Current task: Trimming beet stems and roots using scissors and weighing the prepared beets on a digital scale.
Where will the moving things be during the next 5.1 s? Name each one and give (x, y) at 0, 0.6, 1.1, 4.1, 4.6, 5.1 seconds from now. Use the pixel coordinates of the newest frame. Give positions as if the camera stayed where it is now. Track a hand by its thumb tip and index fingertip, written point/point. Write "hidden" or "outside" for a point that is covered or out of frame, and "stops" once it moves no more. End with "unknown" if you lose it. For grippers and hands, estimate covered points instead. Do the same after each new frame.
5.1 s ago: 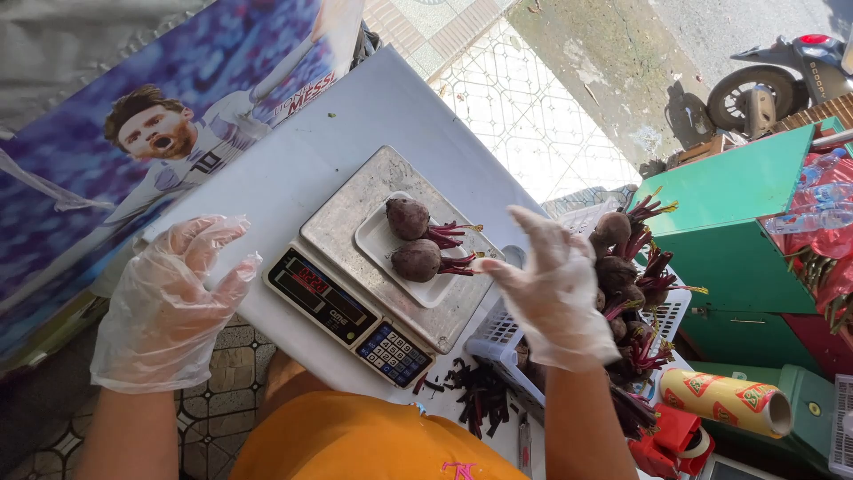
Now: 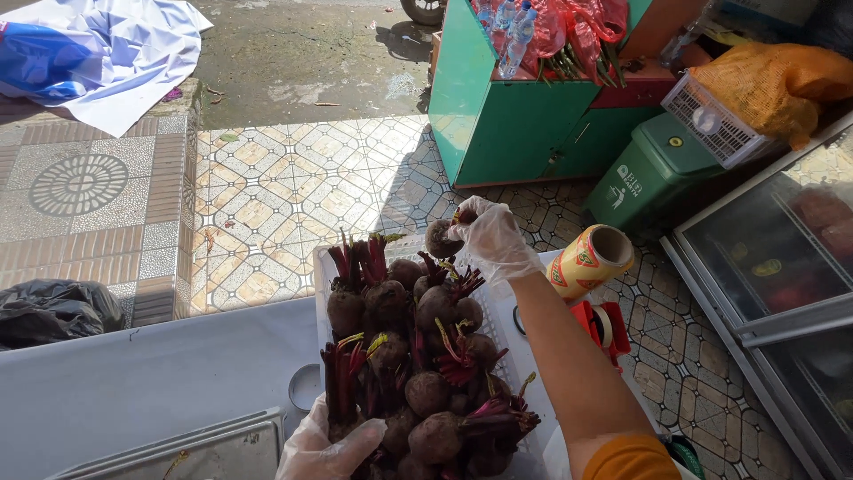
large round beet: (444, 239) (391, 432) outside hidden hidden hidden
left hand: (353, 398)/(328, 346) (380, 458)/(391, 378) outside unknown
right hand: (452, 254)/(453, 239) (442, 399)/(441, 367) outside (354, 290)/(351, 292) (365, 269)/(370, 262) (310, 293)/(328, 292)

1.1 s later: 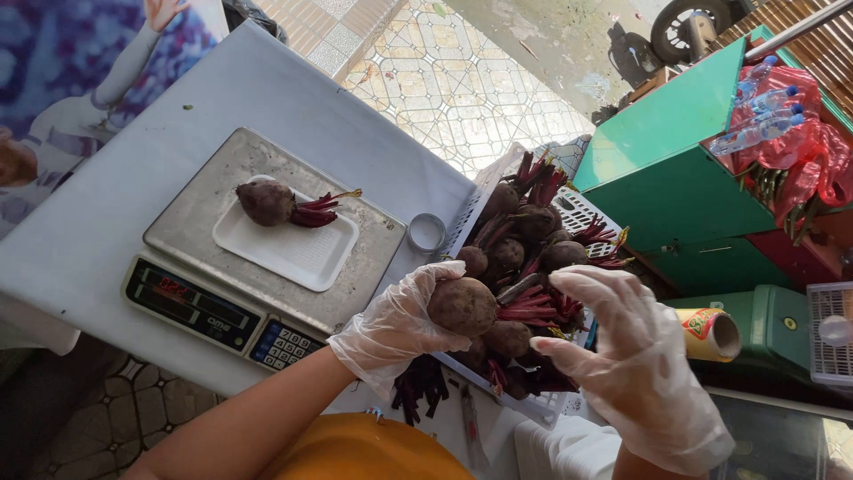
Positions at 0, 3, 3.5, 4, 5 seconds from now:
right hand: (545, 348)/(565, 279) (515, 199)/(512, 199) (543, 192)/(545, 191) (534, 171)/(539, 181) (272, 254)/(277, 202)

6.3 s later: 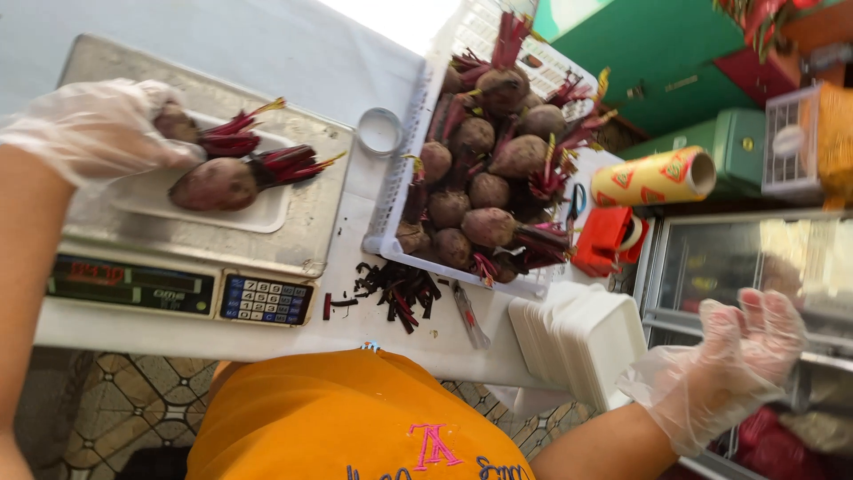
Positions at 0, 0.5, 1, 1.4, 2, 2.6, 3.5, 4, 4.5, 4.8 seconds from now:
round beet with red stems: (171, 125) (406, 190) (460, 224) hidden hidden (446, 227) stops
oval beet with trimmed stems: (488, 227) (482, 221) (485, 172) (102, 146) (156, 149) (156, 149) (193, 133) (272, 89) (480, 195) hidden
tapered beet with yellow-tipped stems: (520, 156) (520, 156) (520, 156) (520, 156) (520, 156) (520, 156) (520, 156) (531, 161) (558, 122) (447, 72)
left hand: (200, 152)/(178, 115) (426, 223)/(429, 204) (465, 271)/(460, 232) (298, 341)/(291, 291) (4, 410)/outside outside (222, 161)/(201, 137) (301, 128)/(286, 71) (488, 225)/(484, 175) (479, 258)/(484, 205)
right hand: (709, 304)/(766, 294) (509, 238)/(484, 207) (484, 181)/(481, 149) (154, 175)/(114, 148) (127, 133)/(103, 81) (263, 34)/outside (809, 291)/(823, 227) (560, 192)/(539, 148) (562, 150)/(560, 113) (424, 121)/(418, 80)

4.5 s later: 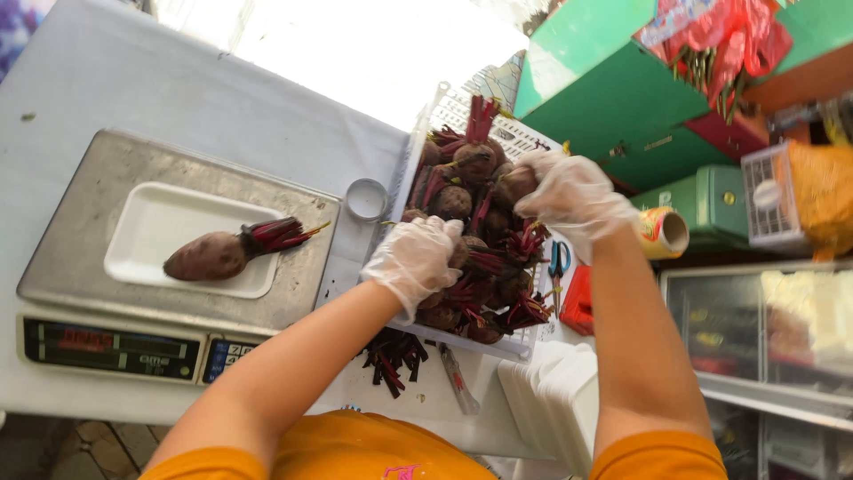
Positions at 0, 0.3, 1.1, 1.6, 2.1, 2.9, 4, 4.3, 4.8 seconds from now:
oval beet with trimmed stems: (450, 251) hidden hidden hidden (434, 245) stops
tapered beet with yellow-tipped stems: (517, 184) (401, 146) (124, 220) (123, 215) (123, 215) (177, 196) (444, 419) (462, 431) (468, 457)
small metal knife: (457, 380) (457, 380) (457, 380) (457, 380) (457, 380) (457, 380) outside outside outside
left hand: (457, 279)/(452, 232) (440, 311)/(444, 261) (76, 407)/(75, 377) outside outside (198, 224)/(191, 197) (488, 470)/(455, 380) (501, 478)/(476, 397) outside/(491, 418)
right hand: (517, 209)/(514, 177) (376, 188)/(375, 153) (82, 233)/(113, 201) (156, 129)/(156, 108) (189, 136)/(190, 112) (491, 421)/(504, 393) outside/(511, 439) outside outside

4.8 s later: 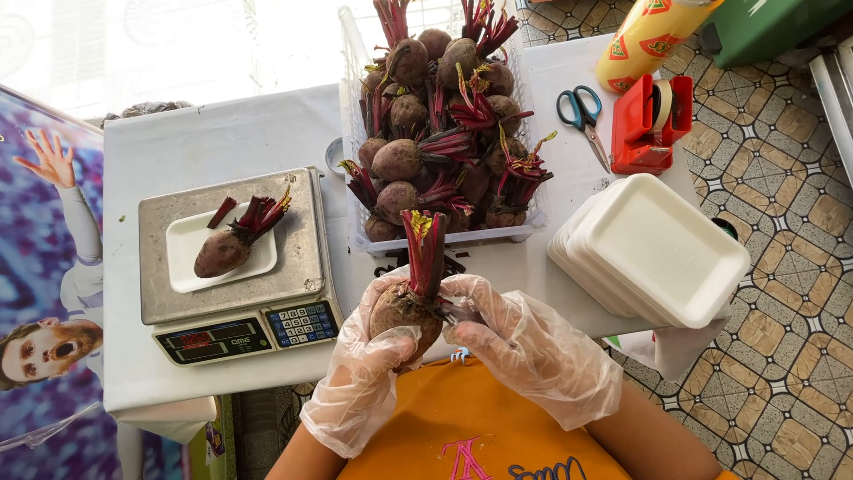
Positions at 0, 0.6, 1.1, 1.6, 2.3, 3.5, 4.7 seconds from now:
tapered beet with yellow-tipped stems: (404, 320) (395, 335) (397, 350) (399, 354) (400, 360) (420, 317) (398, 337)
small metal knife: (460, 312) (449, 314) (458, 318) (462, 321) (458, 327) (470, 270) (442, 306)
left hand: (407, 341)/(416, 278) (395, 353)/(405, 291) (385, 342)/(419, 304) (380, 340)/(431, 302) (377, 351)/(442, 304) (455, 338)/(409, 284) (379, 318)/(422, 308)
right hand: (463, 333)/(461, 327) (452, 329)/(440, 306) (459, 334)/(452, 311) (462, 338)/(458, 312) (457, 346)/(457, 325) (458, 281)/(451, 269) (454, 324)/(440, 313)

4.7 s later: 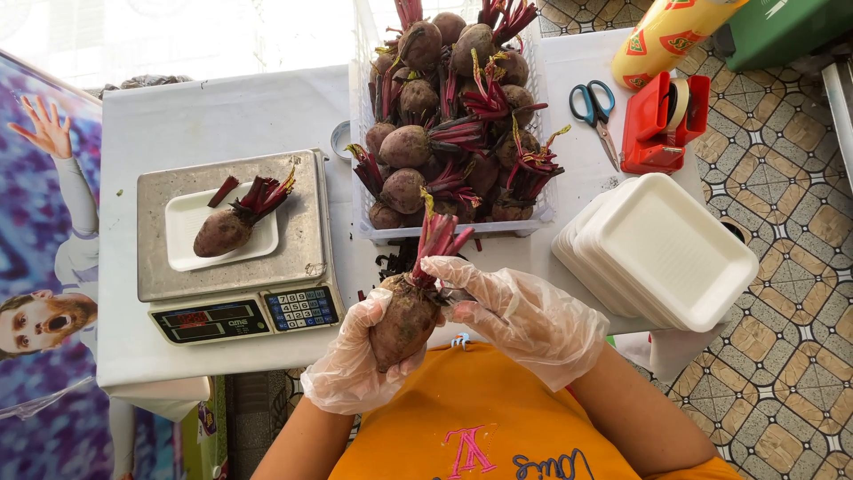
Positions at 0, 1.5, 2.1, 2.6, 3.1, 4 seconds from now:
tapered beet with yellow-tipped stems: (401, 324) (403, 320) (299, 283) (156, 214) (92, 243) (131, 220)
small metal knife: (454, 295) (460, 293) (469, 260) (448, 267) (317, 231) (203, 156)
cut piece of beet stem: (223, 191) (223, 191) (223, 191) (223, 191) (223, 191) (212, 177)
left hand: (385, 304)/(428, 296) (388, 299)/(425, 283) (323, 302)/(277, 254) (185, 222)/(145, 201) (114, 251)/(86, 227) (153, 233)/(123, 209)
right hand: (463, 314)/(453, 302) (478, 307)/(454, 276) (465, 278)/(461, 238) (450, 278)/(450, 253) (307, 255)/(315, 219) (219, 169)/(208, 151)

